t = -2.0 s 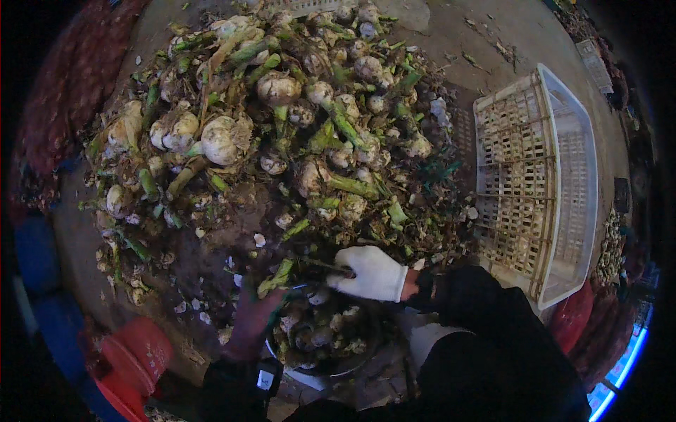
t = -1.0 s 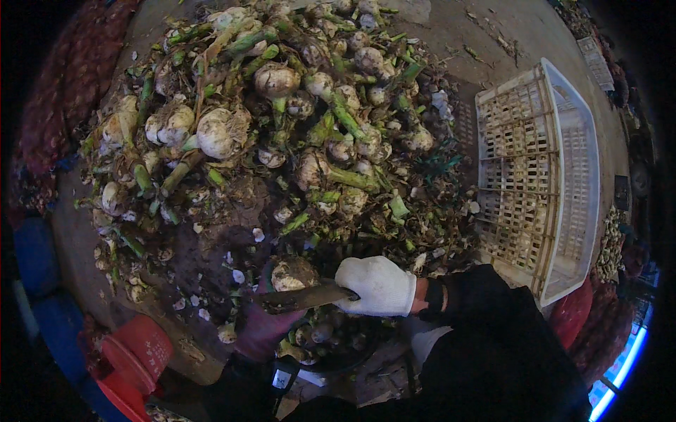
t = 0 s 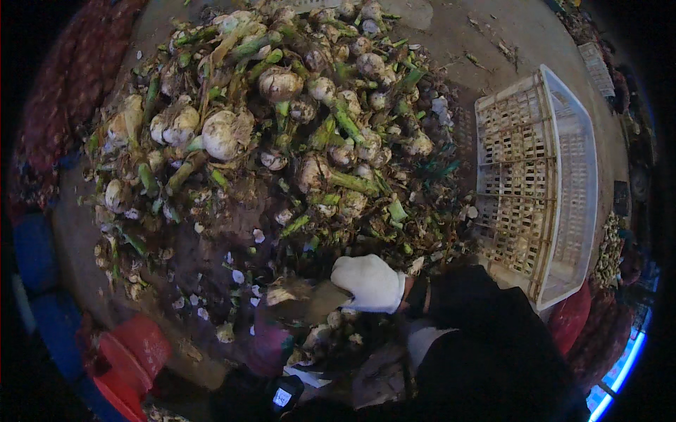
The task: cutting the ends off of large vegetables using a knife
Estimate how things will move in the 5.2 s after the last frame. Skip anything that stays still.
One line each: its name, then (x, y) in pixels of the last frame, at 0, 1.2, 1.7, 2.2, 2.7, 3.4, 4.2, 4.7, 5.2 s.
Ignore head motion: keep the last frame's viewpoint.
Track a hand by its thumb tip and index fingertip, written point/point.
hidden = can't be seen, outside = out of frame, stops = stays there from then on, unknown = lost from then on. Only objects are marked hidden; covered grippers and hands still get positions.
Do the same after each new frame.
knife: (315, 303) (349, 226) (309, 285) (301, 298) (329, 250) (320, 282) (350, 237) (343, 248) (318, 276)
garlic bulb: hidden hidden (287, 268) (290, 279) (298, 295) (292, 313) hidden hidden hidden
small garlic bulb: hidden hidden (305, 223) (305, 223) (305, 223) (305, 223) (304, 231) (308, 235) (275, 276)
left hand: (315, 324)/(305, 298) (305, 234)/(298, 210) (296, 303)/(273, 255) (302, 308)/(274, 269) (305, 321)/(287, 271) (305, 334)/(298, 294) (289, 238)/(294, 222) (307, 246)/(301, 224) (288, 292)/(276, 262)
right hand: (338, 299)/(338, 282) (357, 251)/(367, 244) (338, 292)/(347, 278) (336, 300)/(339, 283) (354, 264)/(361, 256) (342, 286)/(351, 275) (356, 260)/(364, 250) (351, 271)/(360, 259) (332, 286)/(343, 273)

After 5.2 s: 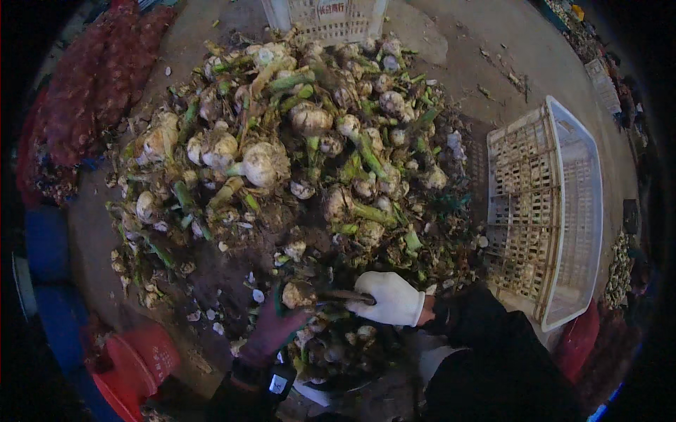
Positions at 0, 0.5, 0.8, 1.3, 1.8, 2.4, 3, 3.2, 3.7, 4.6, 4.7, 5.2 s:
knife: (338, 296) (322, 312) (363, 256) (330, 312) (345, 279) (349, 261) (321, 310) (320, 312) (367, 268) (364, 275) (364, 271) (368, 256)
small garlic bulb: (299, 294) (311, 297) (337, 327) (284, 293) hidden hidden hidden hidden hidden hidden hidden hidden
small garlic bulb: (295, 250) (295, 250) (295, 250) (295, 250) (295, 250) (302, 247) (309, 285) (315, 287) (356, 298) (368, 330) (372, 345) hidden
left hand: (310, 311)/(298, 282) (322, 328)/(302, 292) (333, 340)/(327, 306) (298, 306)/(289, 275) (330, 355)/(322, 317) (303, 268)/(281, 239) (316, 322)/(297, 282) (319, 328)/(299, 291) (342, 346)/(334, 293) (331, 372)/(339, 340) (337, 373)/(348, 348) (315, 330)/(310, 307)
right hand: (350, 306)/(361, 295) (351, 316)/(355, 301) (372, 275)/(382, 269) (346, 322)/(355, 309) (361, 295)/(369, 286) (364, 286)/(374, 279) (353, 312)/(358, 296) (354, 314)/(357, 297) (374, 277)/(382, 268) (377, 294)/(385, 286) (377, 291)/(384, 283) (380, 282)/(386, 273)

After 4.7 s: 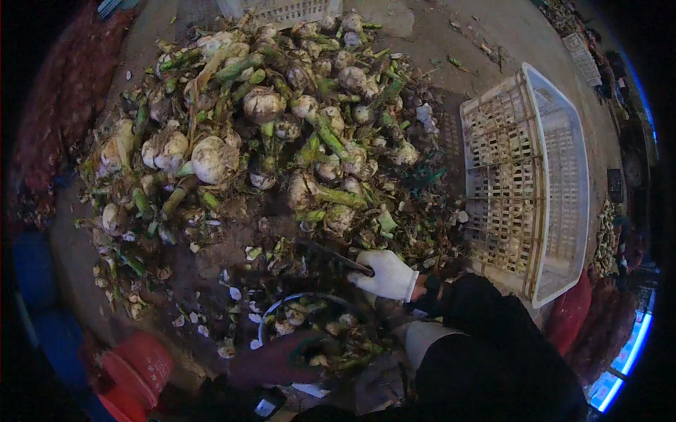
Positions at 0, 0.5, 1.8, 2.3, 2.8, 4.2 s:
knife: (336, 256) (338, 241) (316, 284) (326, 272) (369, 214) (302, 308)
garlic bulb with green stalk: hidden hidden (269, 280) (300, 312) hidden hidden
garlic bulb: (339, 219) (339, 219) (339, 219) (339, 219) (341, 211) (295, 287)
left hand: (318, 367)/(326, 340) (292, 323)/(284, 300) (276, 292)/(273, 267) (309, 325)/(299, 298) (338, 252)/(333, 218) (306, 319)/(273, 275)
right hand: (352, 277)/(359, 268) (353, 267)/(360, 257) (337, 296)/(345, 281) (345, 287)/(352, 277) (372, 247)/(375, 236) (340, 310)/(342, 291)

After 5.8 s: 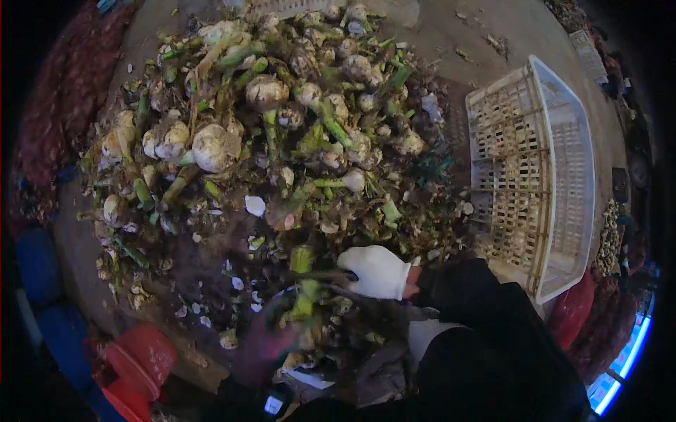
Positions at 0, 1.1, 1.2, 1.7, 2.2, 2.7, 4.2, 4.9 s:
knife: (314, 276) (352, 226) (351, 219) (311, 263) (307, 277) (310, 251) (317, 282) (298, 272)
large garlic bulb: (282, 214) (271, 218) (270, 215) (286, 272) (286, 288) (314, 289) (302, 280) (298, 277)
left hand: (304, 332)/(298, 302) (293, 225)/(276, 202) (294, 221)/(277, 200) (306, 284)/(298, 261) (304, 293)/(293, 271) (299, 286)/(298, 266) (309, 291)/(301, 267) (316, 300)/(298, 269)
right hand: (350, 291)/(349, 272) (358, 254)/(367, 246) (358, 251)/(368, 243) (338, 264)/(345, 251) (335, 279)/(342, 265) (329, 278)/(327, 260) (347, 284)/(352, 271) (334, 278)/(336, 263)

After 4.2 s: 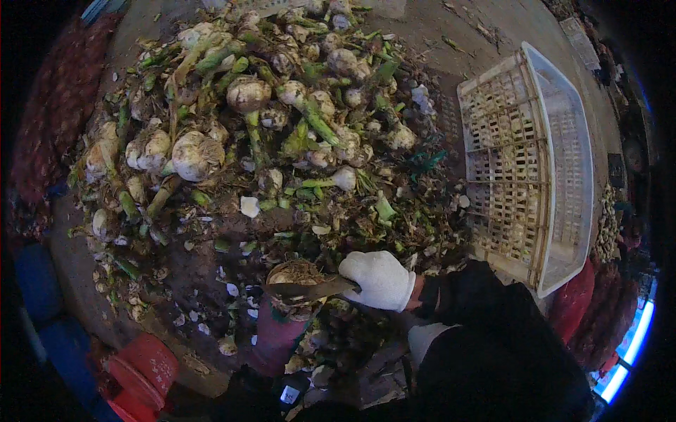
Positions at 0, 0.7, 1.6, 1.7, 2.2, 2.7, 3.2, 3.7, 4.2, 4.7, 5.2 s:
knife: (311, 289) (291, 279) (295, 288) (298, 283) (331, 252) (292, 302) (308, 294) (298, 287) (333, 237) (354, 225) (374, 202)
large garlic bulb: (295, 289) (290, 287) (290, 293) (295, 292) (300, 299) (280, 292) (297, 298) (268, 301) (283, 328) (341, 313) (341, 313)
left hand: (303, 300)/(294, 274) (311, 308)/(291, 277) (313, 320)/(293, 279) (308, 320)/(290, 283) (318, 326)/(307, 292) (309, 327)/(283, 284) (317, 327)/(300, 286) (292, 331)/(272, 280) (302, 354)/(265, 311) (309, 289)/(299, 256) (325, 214)/(323, 189)
right hand: (342, 289)/(346, 276) (329, 284)/(329, 268) (330, 293)/(330, 278) (329, 287)/(328, 272) (350, 267)/(354, 257) (333, 303)/(331, 286) (335, 286)/(336, 273) (327, 284)/(334, 273) (348, 256)/(358, 247) (367, 246)/(376, 238) (381, 228)/(389, 220)

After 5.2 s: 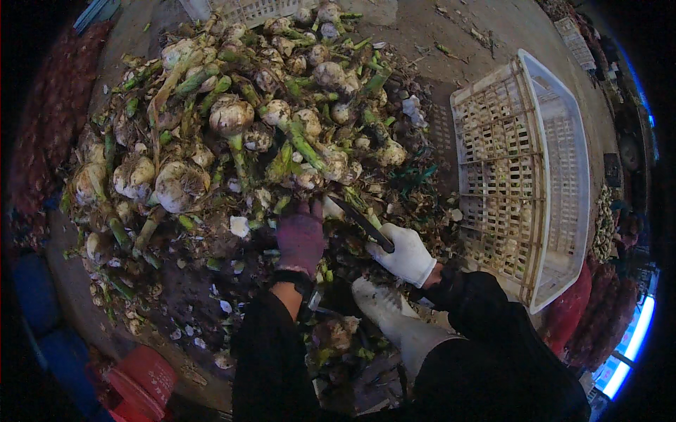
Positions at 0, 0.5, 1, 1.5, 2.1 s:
knife: (360, 222) (312, 270) (291, 311) (302, 314) (299, 303)
white garlic bulb: (332, 207) (285, 274) (274, 294) (282, 309) (238, 304)
left hand: (313, 232)/(310, 206) (294, 301)/(275, 267) (291, 324)/(263, 282) (294, 328)/(277, 299) (258, 316)/(235, 285)
right hand: (368, 248)/(377, 238) (340, 283)/(349, 275) (327, 310)/(329, 296) (327, 304)/(326, 291) (324, 312)/(329, 300)

